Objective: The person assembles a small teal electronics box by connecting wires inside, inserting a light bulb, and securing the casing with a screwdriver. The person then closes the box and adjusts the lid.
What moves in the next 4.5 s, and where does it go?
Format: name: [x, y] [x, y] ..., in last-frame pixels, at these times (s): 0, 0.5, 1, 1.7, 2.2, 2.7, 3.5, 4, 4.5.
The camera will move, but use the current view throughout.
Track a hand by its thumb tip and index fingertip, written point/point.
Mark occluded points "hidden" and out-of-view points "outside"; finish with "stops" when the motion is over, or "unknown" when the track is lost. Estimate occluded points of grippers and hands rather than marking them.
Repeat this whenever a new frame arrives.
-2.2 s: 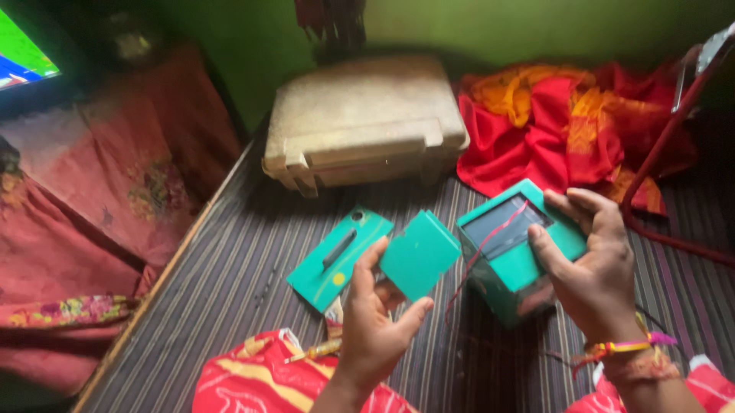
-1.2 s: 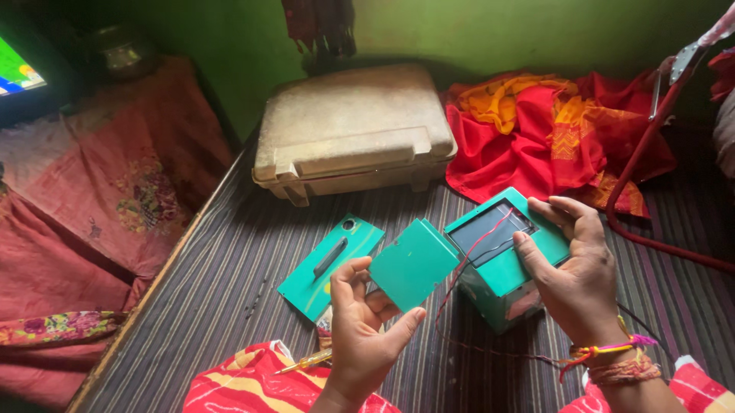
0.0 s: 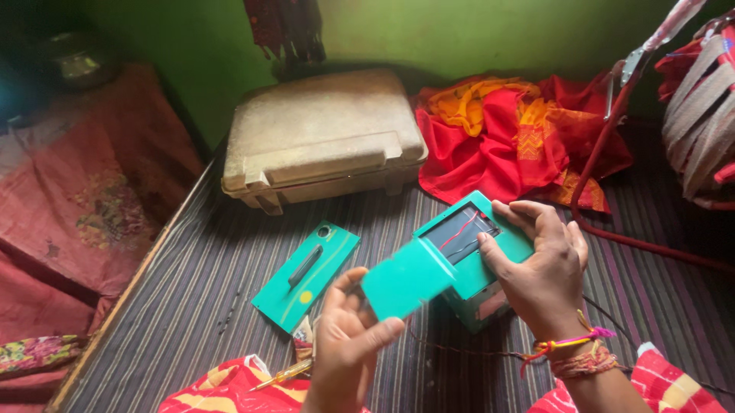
small square teal cover: [407, 280] [444, 284] [435, 281] [454, 235] [459, 234] stops
twisted red and black wire: [442, 348] [442, 348] [442, 348] [442, 348] [442, 348] [442, 348] [440, 324] stops
left hand: [394, 326]/[366, 272] [432, 327]/[400, 276] [416, 317]/[392, 264] [456, 269]/[409, 224] [460, 273]/[417, 224] [455, 283]/[398, 219] [407, 239]/[407, 236] [405, 240]/[400, 224] [428, 243]/[415, 220]
right hand: [481, 236]/[512, 209] [486, 232]/[513, 211] [489, 230]/[513, 208] [516, 221]/[508, 209] [511, 221]/[513, 207] [489, 227]/[516, 202] stops

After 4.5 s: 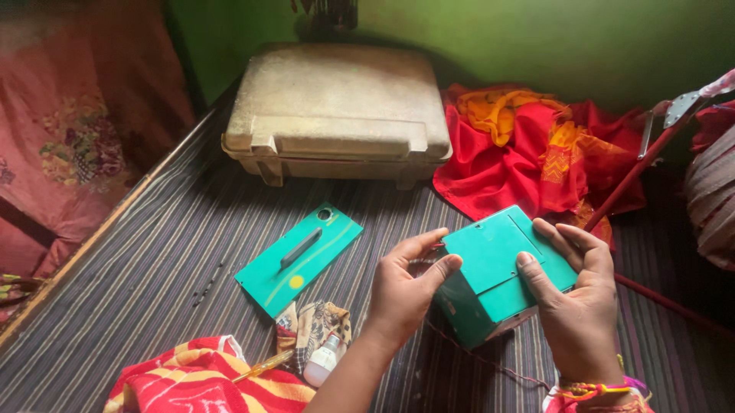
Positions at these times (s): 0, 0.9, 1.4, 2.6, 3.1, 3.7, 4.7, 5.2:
teal electronics box: [501, 279] [510, 291] [515, 296] [516, 288] [510, 282] [508, 288] [504, 289] [503, 291]
small square teal cover: [490, 249] [498, 280] [503, 285] [503, 283] [497, 269] [495, 284] [492, 280] [491, 279]
twisted red and black wire: [455, 344] [470, 358] [475, 374] [483, 372] [502, 373] [514, 374] [475, 375] [459, 368]
left hand: [460, 260]/[446, 229] [472, 302]/[451, 281] [483, 324]/[461, 308] [489, 317]/[462, 301] [521, 323]/[461, 276] [522, 336]/[464, 280] [491, 317]/[460, 277] [444, 298]/[454, 290]
right hand: [523, 256]/[558, 229] [529, 278]/[569, 235] [549, 275]/[558, 239] [538, 269]/[557, 241] [528, 252]/[547, 230] [525, 276]/[551, 245] [521, 267]/[546, 244] [520, 267]/[545, 243]

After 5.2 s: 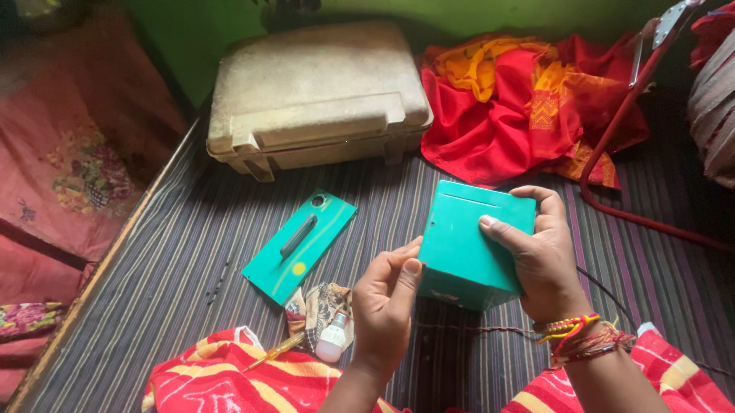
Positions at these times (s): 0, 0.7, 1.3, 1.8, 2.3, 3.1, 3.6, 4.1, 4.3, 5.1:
teal electronics box: [474, 248] [489, 242] [482, 242] stops
small square teal cover: [462, 237] [478, 227] [470, 231] [460, 240] stops
left hand: [411, 263]/[423, 254] [297, 251]/[285, 247] [232, 262]/[224, 263] [353, 212]/[354, 207] [434, 225]/[426, 221] [444, 222]/[429, 221] [443, 219]/[436, 217] [442, 222]/[438, 210] [438, 225]/[434, 223] [446, 223]/[424, 210]
right hand: [486, 221]/[512, 193] [499, 213]/[518, 185] [494, 214]/[518, 185] [486, 222]/[509, 193] stops

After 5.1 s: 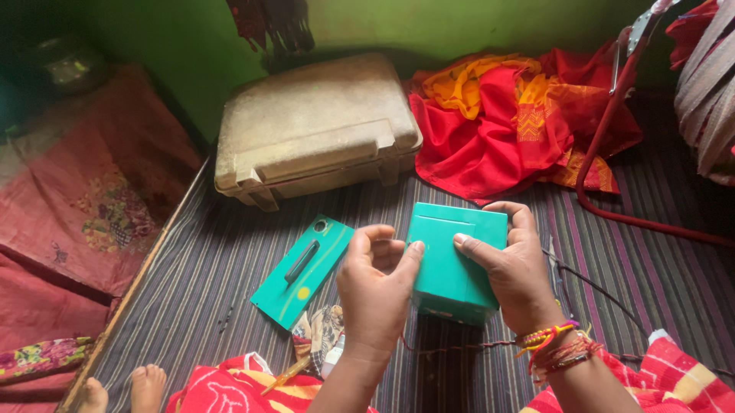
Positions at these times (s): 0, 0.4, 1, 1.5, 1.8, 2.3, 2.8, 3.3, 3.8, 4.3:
left hand: [417, 245]/[398, 234] [409, 242]/[405, 242] [399, 245]/[417, 222] [336, 279]/[342, 272] [404, 253]/[397, 247] [407, 242]/[408, 237] [411, 245]/[408, 246] [413, 241]/[403, 245] [406, 239]/[405, 239] [394, 242]/[408, 243]

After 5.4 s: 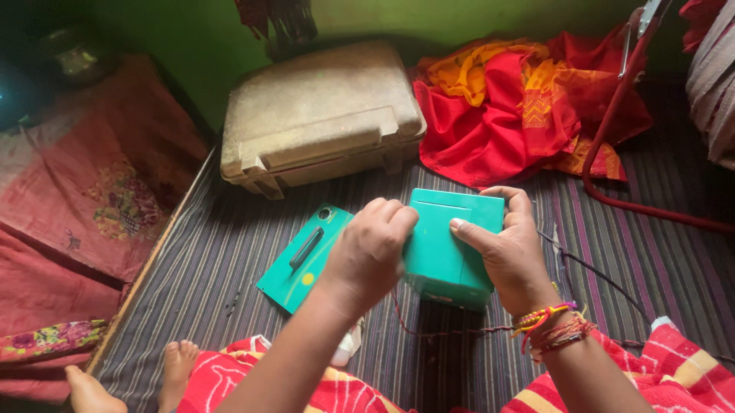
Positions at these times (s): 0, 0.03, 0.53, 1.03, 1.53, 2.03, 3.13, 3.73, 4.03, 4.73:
yellow screwdriver: hidden hidden hidden hidden [304, 348] [278, 273] [390, 223] [389, 228] [409, 233] [426, 226]
left hand: [396, 237]/[411, 225] [397, 237]/[412, 225] [407, 230]/[400, 236] [405, 222]/[410, 216] [291, 356]/[290, 349] [293, 274]/[283, 271] [387, 227]/[382, 197] [389, 233]/[378, 205] [401, 240]/[404, 205] [416, 228]/[433, 189]

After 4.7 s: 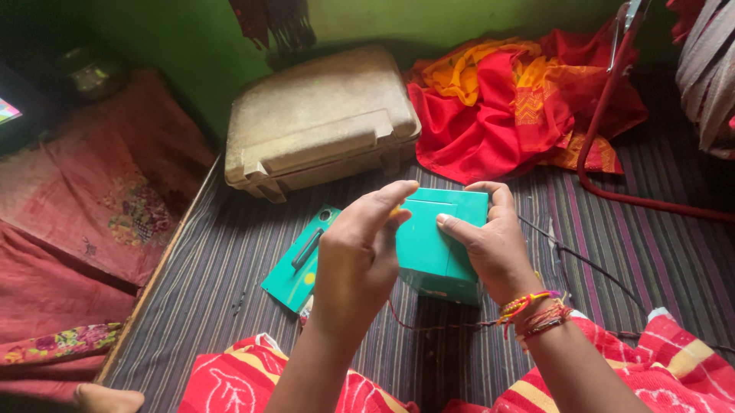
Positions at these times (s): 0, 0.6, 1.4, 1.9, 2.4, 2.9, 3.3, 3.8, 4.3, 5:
yellow screwdriver: [396, 212] hidden hidden hidden [398, 211] [387, 201] [387, 214] [350, 213] hidden hidden
left hand: [398, 219]/[411, 181] [406, 227]/[425, 166] [394, 231]/[414, 178] [402, 226]/[411, 175] [408, 218]/[414, 179] [388, 205]/[399, 158] [374, 209]/[397, 171] [339, 202]/[331, 165] [242, 266]/[237, 274] [236, 285]/[235, 287]
right hand: [441, 218]/[467, 191] [439, 218]/[466, 191] [440, 217]/[466, 190] [440, 218]/[466, 191] [441, 219]/[467, 190] [439, 218]/[465, 190] [437, 219]/[463, 189] [450, 206]/[466, 191] [450, 213]/[472, 190] [442, 212]/[461, 189]

